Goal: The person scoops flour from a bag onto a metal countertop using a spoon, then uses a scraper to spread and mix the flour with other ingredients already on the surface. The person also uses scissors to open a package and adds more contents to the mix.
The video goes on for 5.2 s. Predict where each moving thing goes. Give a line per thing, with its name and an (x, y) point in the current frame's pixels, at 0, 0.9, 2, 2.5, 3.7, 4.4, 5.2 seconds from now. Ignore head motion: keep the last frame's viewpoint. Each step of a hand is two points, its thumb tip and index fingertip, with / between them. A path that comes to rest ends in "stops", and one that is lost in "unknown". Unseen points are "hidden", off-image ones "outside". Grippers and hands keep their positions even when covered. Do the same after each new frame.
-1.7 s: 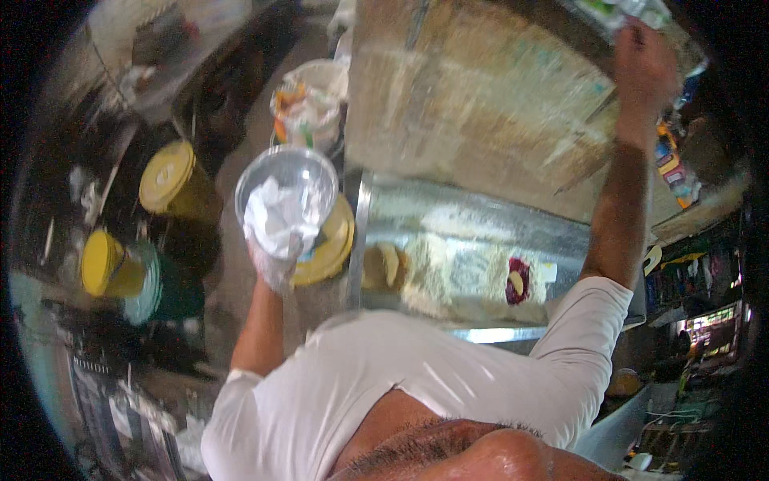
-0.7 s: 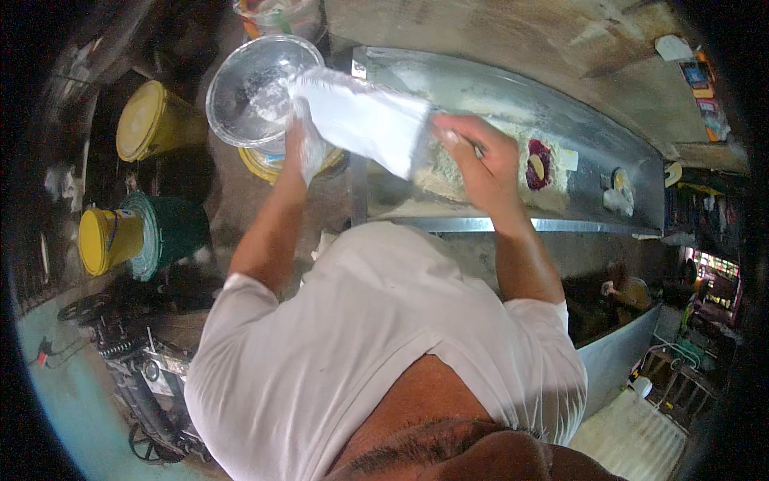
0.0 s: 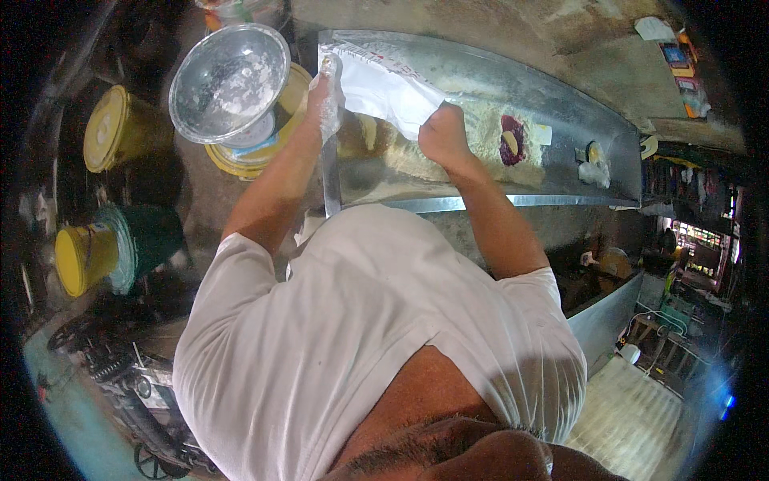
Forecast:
white plastic powder bag: (379, 91) (379, 122) (334, 118) (321, 118) (314, 45) (378, 91) (377, 114)
metal spoon: hidden hidden (422, 126) (447, 131) (467, 104) hidden hidden
left hand: (320, 60)/(341, 66) (326, 93)/(329, 95) (282, 114)/(302, 105) (269, 120)/(297, 108) (261, 30)/(291, 12) (312, 63)/(335, 55) (315, 88)/(331, 93)
right hand: (422, 114)/(417, 104) (393, 134)/(388, 118) (457, 136)/(449, 133) (474, 144)/(468, 141) (488, 123)/(484, 115) (428, 120)/(434, 112) (426, 142)/(421, 140)

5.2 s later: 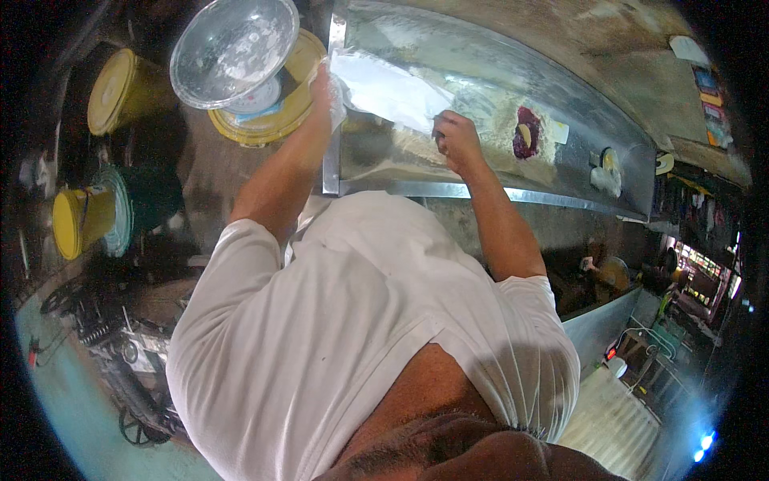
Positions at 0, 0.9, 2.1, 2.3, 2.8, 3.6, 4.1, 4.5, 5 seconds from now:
white plastic powder bag: (388, 90) (343, 78) (372, 59) (392, 66) (362, 70) (321, 69) (316, 64) (354, 67) (405, 96)
metal spoon: hidden (450, 102) hidden hidden (428, 93) (436, 117) (444, 111) (451, 110) (472, 124)
left hand: (324, 57)/(341, 64) (291, 71)/(309, 59) (309, 20)/(328, 21) (338, 15)/(350, 37) (300, 42)/(324, 43) (259, 51)/(287, 38) (246, 26)/(283, 6) (291, 43)/(304, 47) (382, 66)/(372, 79)
right hand: (437, 125)/(432, 122) (465, 118)/(464, 115) (417, 89)/(418, 74) (415, 105)/(413, 90) (435, 98)/(428, 99) (452, 128)/(450, 126) (457, 125)/(455, 120) (465, 129)/(465, 124) (484, 144)/(482, 137)

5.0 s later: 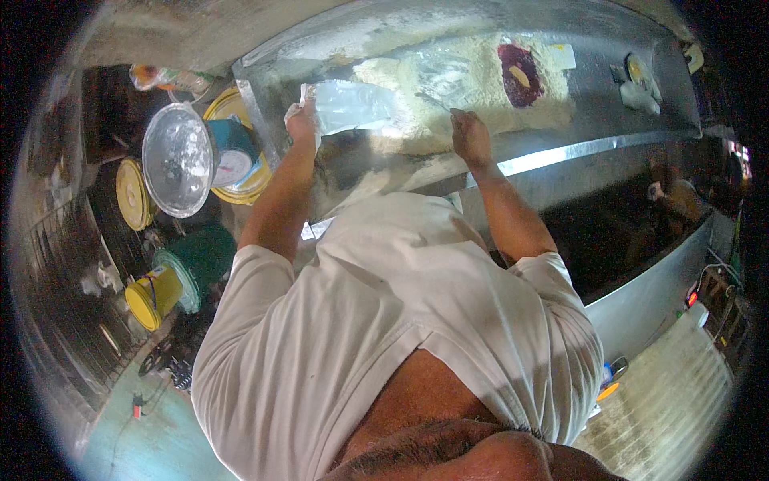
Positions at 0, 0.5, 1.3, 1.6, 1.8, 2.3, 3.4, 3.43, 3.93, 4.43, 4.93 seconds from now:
white plastic powder bag: (352, 106) (356, 82) (350, 97) (354, 103) (351, 117) (332, 111) (344, 123) (343, 123) (324, 124) (319, 127) (336, 108)
metal spoon: (434, 102) (447, 106) (446, 104) (448, 104) (443, 102) (434, 95) (385, 105) (389, 96) (393, 76) (348, 121) (423, 62)
left hand: (312, 92)/(313, 107) (330, 69)/(324, 80) (324, 88)/(324, 97) (332, 100)/(331, 104) (327, 116)/(326, 117) (305, 118)/(306, 118) (330, 103)/(328, 106) (330, 104)/(328, 105) (319, 107)/(319, 105) (312, 120)/(312, 111) (296, 99)/(299, 100)
right hand: (455, 118)/(452, 110) (466, 121)/(465, 114) (466, 122)/(464, 114) (465, 124)/(462, 116) (460, 123)/(458, 116) (456, 106)/(453, 108) (405, 124)/(407, 125) (408, 120)/(409, 122) (393, 119)/(393, 116) (371, 119)/(375, 118) (400, 118)/(399, 118)

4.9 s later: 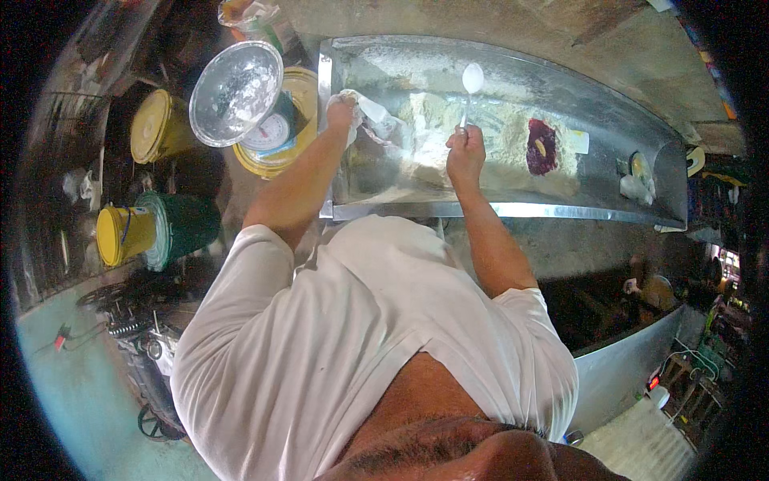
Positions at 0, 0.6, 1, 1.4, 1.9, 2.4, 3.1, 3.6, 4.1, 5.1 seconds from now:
white plastic powder bag: (375, 119) (371, 117) (368, 121) (369, 116) (350, 117) (355, 125) (385, 128) (303, 118) (147, 242) (114, 155)
metal spoon: (470, 93) (424, 104) (409, 116) (414, 92) (396, 109) (429, 97) (410, 79) (390, 62) (249, 84) hidden
left hand: (344, 99)/(345, 102) (346, 109)/(347, 108) (336, 113)/(345, 113) (353, 125)/(360, 136) (350, 134)/(349, 140) (362, 134)/(360, 135) (367, 158)/(370, 150) (287, 157)/(295, 149) (149, 271)/(151, 262) (106, 189)/(109, 179)
right hand: (439, 134)/(437, 135) (415, 126)/(412, 131) (395, 123)/(392, 139) (394, 119)/(398, 123) (402, 126)/(404, 128) (416, 134)/(415, 135) (422, 152)/(423, 150) (392, 99)/(391, 99) (265, 87)/(272, 83) (160, 96)/(166, 88)

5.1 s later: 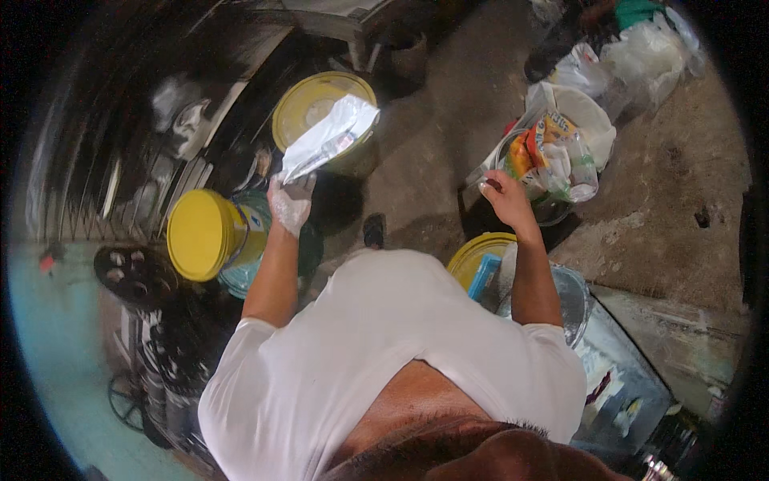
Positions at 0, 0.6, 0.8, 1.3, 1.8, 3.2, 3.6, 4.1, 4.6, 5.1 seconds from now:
white plastic powder bag: (329, 137) (466, 52) (483, 34) (489, 16) (492, 4) (522, 1) (523, 4) (604, 65) (584, 70) (593, 65)
left hand: (281, 171)/(293, 160) (415, 46)/(428, 50) (449, 35)/(442, 35) (476, 15)/(473, 9) (485, 1)/(486, 3) (516, 3)/(511, 2) (522, 3)/(519, 7) (497, 5)/(488, 8) (428, 10)/(425, 14) (452, 4)/(452, 7)
right hand: (483, 186)/(486, 174) (498, 55)/(490, 56) (502, 39)/(502, 40) (509, 19)/(510, 20) (505, 3)/(505, 5) outside (529, 4)/(535, 2) (591, 61)/(602, 70) (573, 63)/(577, 71) (581, 57)/(582, 63)

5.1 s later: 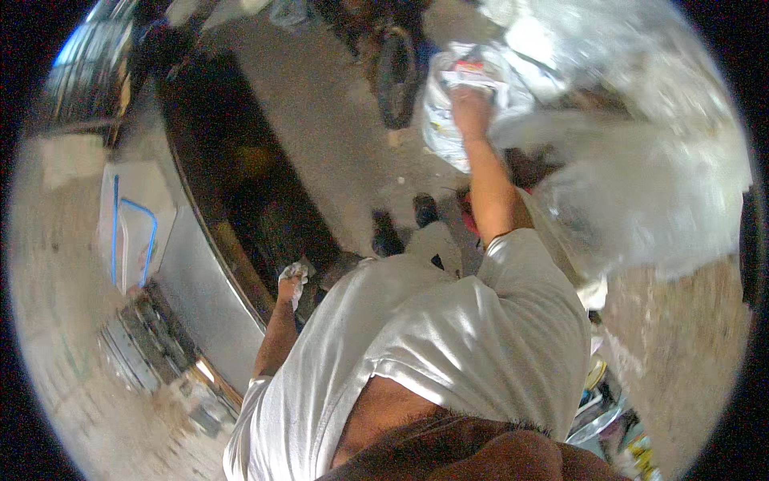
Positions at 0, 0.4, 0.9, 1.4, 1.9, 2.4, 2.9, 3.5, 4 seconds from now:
left hand: (300, 269)/(302, 264) (327, 220)/(329, 216) (445, 214)/(448, 209) (553, 385)/(560, 379) (585, 433)/(590, 431) (608, 438)/(613, 434) (610, 435)/(616, 428) (631, 404)/(635, 393) (619, 411)/(621, 406)
right hand: (450, 96)/(456, 94) (488, 257)/(492, 251) (482, 371)/(487, 368) (478, 429)/(479, 427) (479, 449)/(478, 448) (499, 454)/(498, 453) (559, 452)/(562, 449) (607, 423)/(608, 421) (656, 375)/(660, 368)

